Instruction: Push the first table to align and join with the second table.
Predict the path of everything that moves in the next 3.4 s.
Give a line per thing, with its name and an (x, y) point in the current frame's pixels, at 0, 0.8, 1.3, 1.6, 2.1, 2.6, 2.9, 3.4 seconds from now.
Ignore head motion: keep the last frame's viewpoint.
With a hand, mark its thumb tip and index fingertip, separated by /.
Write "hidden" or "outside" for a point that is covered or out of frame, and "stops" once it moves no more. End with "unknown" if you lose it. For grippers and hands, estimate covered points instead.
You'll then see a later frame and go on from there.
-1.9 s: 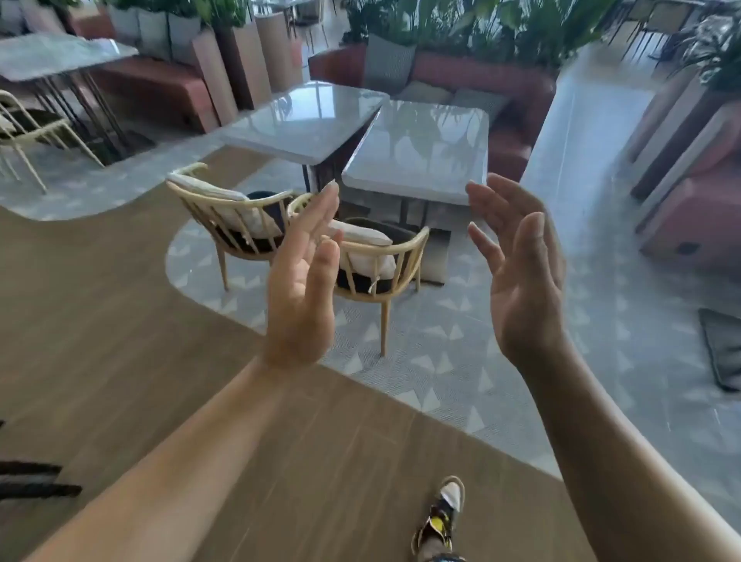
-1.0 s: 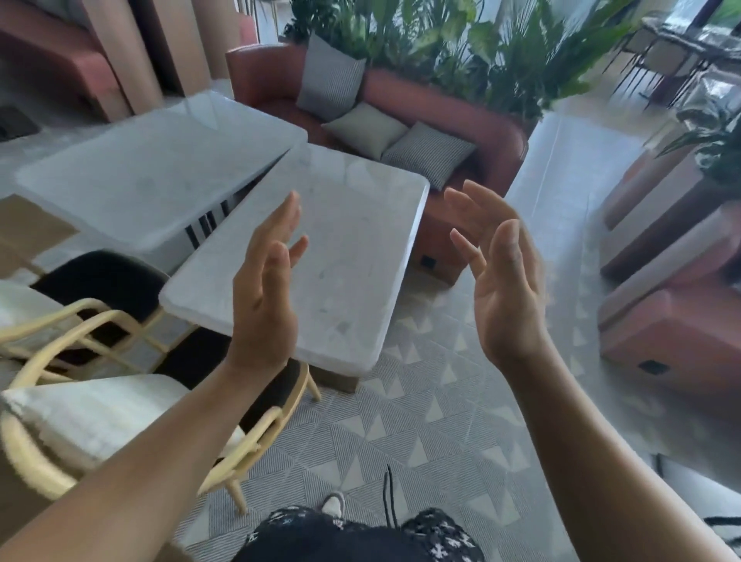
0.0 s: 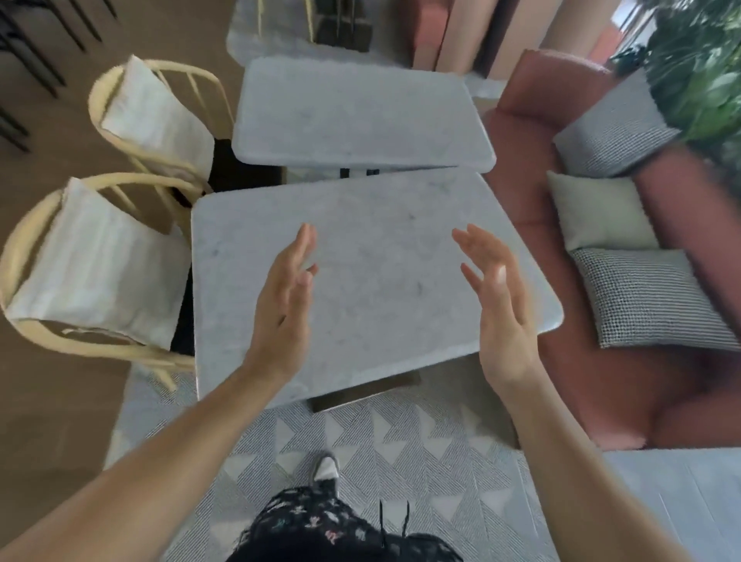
grey marble-top table: (365, 278) (365, 278) (370, 271) (369, 269) (362, 263) (359, 251) (360, 247) (355, 242)
left hand: (304, 265)/(305, 218) (368, 359)/(337, 321) (351, 391)/(339, 343) (351, 390)/(335, 339) (344, 385)/(333, 337) (326, 364)/(318, 318) (317, 357)/(312, 312) (308, 347)/(305, 304)
right hand: (497, 252)/(467, 222) (421, 367)/(414, 318) (384, 382)/(387, 325) (383, 380)/(384, 325) (378, 377)/(382, 324) (359, 359)/(368, 312) (351, 353)/(362, 307) (342, 347)/(355, 302)

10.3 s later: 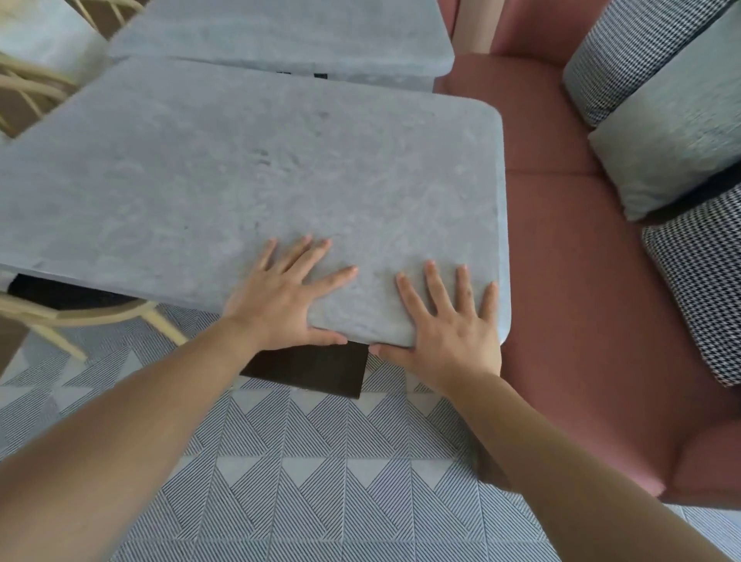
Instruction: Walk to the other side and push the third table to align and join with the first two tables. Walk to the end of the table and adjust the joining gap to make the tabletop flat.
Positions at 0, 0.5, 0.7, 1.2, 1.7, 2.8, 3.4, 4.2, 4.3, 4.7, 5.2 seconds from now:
grey marble-top table: (272, 185) (274, 180) (276, 176) (280, 163) (283, 159) (287, 170) stops
left hand: (348, 334)/(352, 264) (358, 312)/(358, 248) (368, 296)/(364, 233) (385, 270)/(375, 213) (393, 260)/(382, 203) unknown
right hand: (369, 346)/(402, 275) (380, 322)/(405, 252) (388, 304)/(410, 235) (404, 279)/(419, 215) (416, 265)/(424, 211) unknown

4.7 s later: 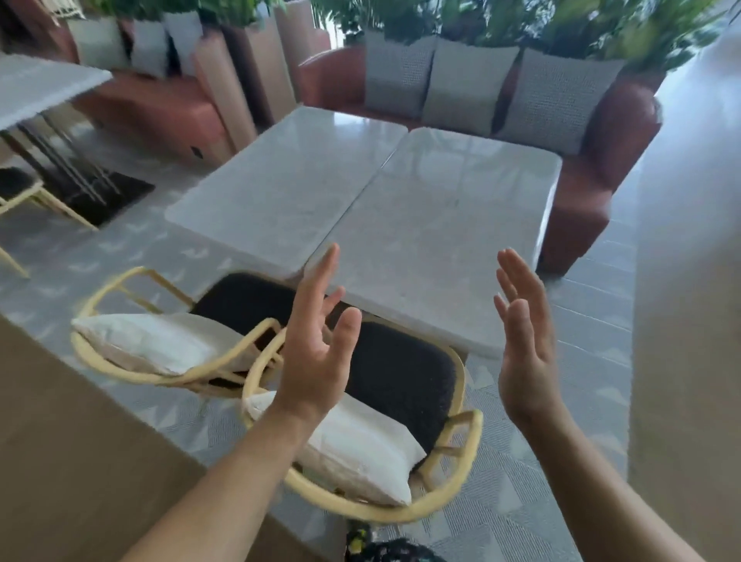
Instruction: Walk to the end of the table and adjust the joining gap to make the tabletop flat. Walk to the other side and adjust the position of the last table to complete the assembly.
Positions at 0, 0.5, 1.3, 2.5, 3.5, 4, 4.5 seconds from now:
grey marble-top table: (446, 226) (446, 226) (442, 227) (414, 225) (318, 190) (318, 190) hidden
left hand: (354, 299)/(336, 244) (300, 227)/(304, 205) (326, 275)/(320, 284) (323, 279)/(321, 286) (336, 246)/(386, 219) unknown
right hand: (520, 294)/(507, 250) (384, 248)/(415, 231) (406, 302)/(408, 315) (402, 309)/(401, 318) (405, 362)/(501, 357) unknown

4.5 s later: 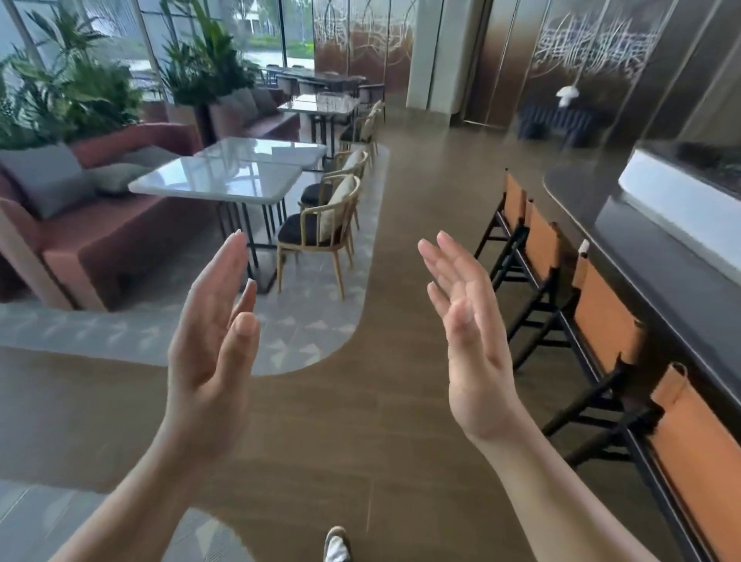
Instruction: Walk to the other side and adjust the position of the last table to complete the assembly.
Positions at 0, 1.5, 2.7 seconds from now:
left hand: (254, 307)/(244, 240) (385, 81)/(371, 80) (347, 86)/(335, 87)
right hand: (457, 293)/(436, 233) (424, 77)/(415, 77) (360, 75)/(349, 78)

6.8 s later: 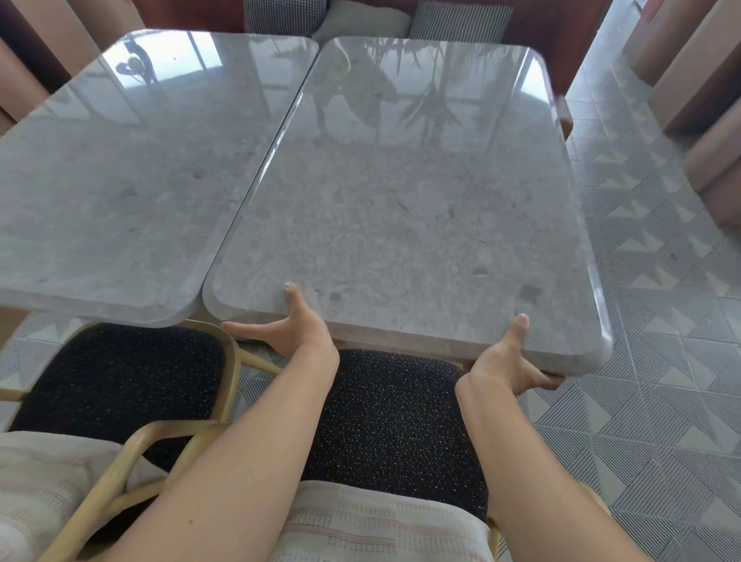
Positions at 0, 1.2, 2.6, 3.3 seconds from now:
grey marble-top table: (417, 191) (414, 183) (363, 178) (365, 174)
left hand: (288, 282)/(225, 328) (297, 296)/(276, 319) (251, 298)/(248, 305) (246, 307)/(249, 315)
right hand: (530, 319)/(560, 366) (507, 329)/(509, 350) (357, 320)/(365, 326) (357, 331)/(359, 337)

